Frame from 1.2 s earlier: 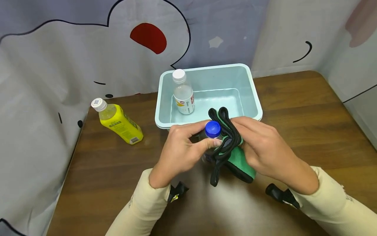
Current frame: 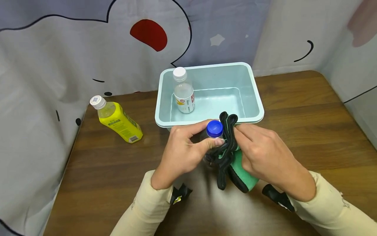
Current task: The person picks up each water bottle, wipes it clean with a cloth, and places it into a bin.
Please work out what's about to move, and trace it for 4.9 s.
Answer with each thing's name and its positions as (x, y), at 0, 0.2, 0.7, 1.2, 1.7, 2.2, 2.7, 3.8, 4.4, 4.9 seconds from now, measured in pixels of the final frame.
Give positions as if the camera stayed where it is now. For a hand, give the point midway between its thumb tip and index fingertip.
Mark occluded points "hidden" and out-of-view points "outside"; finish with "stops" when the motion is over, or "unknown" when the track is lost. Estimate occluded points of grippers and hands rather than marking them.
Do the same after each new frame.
green cloth with black trim: (233, 156) (234, 158) (234, 165) (236, 175) (241, 168) (241, 154) (240, 157) (240, 176) (249, 161) (240, 150)
right hand: (238, 138) (239, 140) (235, 149) (233, 160) (239, 152) (241, 135) (241, 139) (237, 163) (245, 142) (238, 132)

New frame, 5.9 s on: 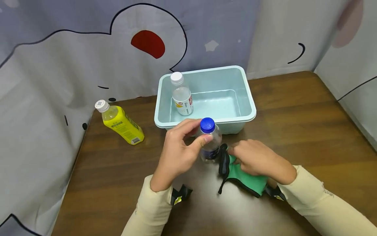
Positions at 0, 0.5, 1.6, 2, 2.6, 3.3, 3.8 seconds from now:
clear bottle with blue cap: (210, 144) (210, 142) (212, 143) (211, 143) (211, 143) (204, 128) (202, 116)
green cloth with black trim: (239, 173) (238, 144) (240, 167) (235, 148) (238, 171) (246, 164) (249, 165)
left hand: (208, 130) (205, 123) (208, 125) (210, 125) (210, 125) (203, 117) (201, 102)
right hand: (236, 158) (238, 129) (237, 153) (233, 133) (236, 156) (248, 150) (252, 150)

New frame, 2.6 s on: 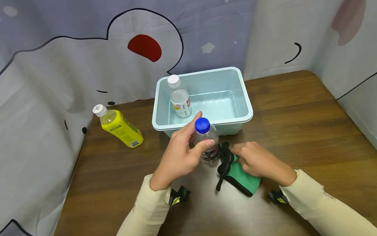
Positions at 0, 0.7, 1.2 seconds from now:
clear bottle with blue cap: (207, 145) (200, 130) (197, 118)
green cloth with black trim: (237, 172) (243, 165) (246, 165)
left hand: (206, 126) (199, 119) (196, 105)
right hand: (234, 156) (245, 151) (249, 150)

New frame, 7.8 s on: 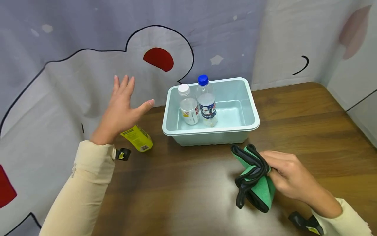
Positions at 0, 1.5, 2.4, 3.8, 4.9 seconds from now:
yellow bottle with white cap: (135, 134) (134, 132) (142, 139) (172, 153) (216, 158)
green cloth with black trim: (254, 178) (248, 179) (250, 178) (250, 178) (245, 168)
left hand: (143, 90) (126, 118) (134, 125) (166, 139) (215, 149)
right hand: (255, 163) (250, 163) (252, 163) (252, 162) (251, 156)

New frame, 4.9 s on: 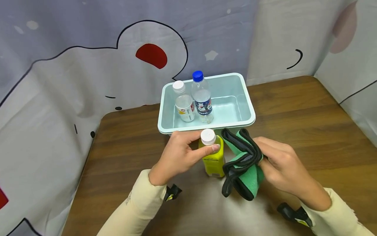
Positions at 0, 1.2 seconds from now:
yellow bottle with white cap: (213, 156) (224, 158)
green cloth with black trim: (242, 165) (240, 184)
left hand: (212, 147) (228, 146)
right hand: (248, 152) (243, 167)

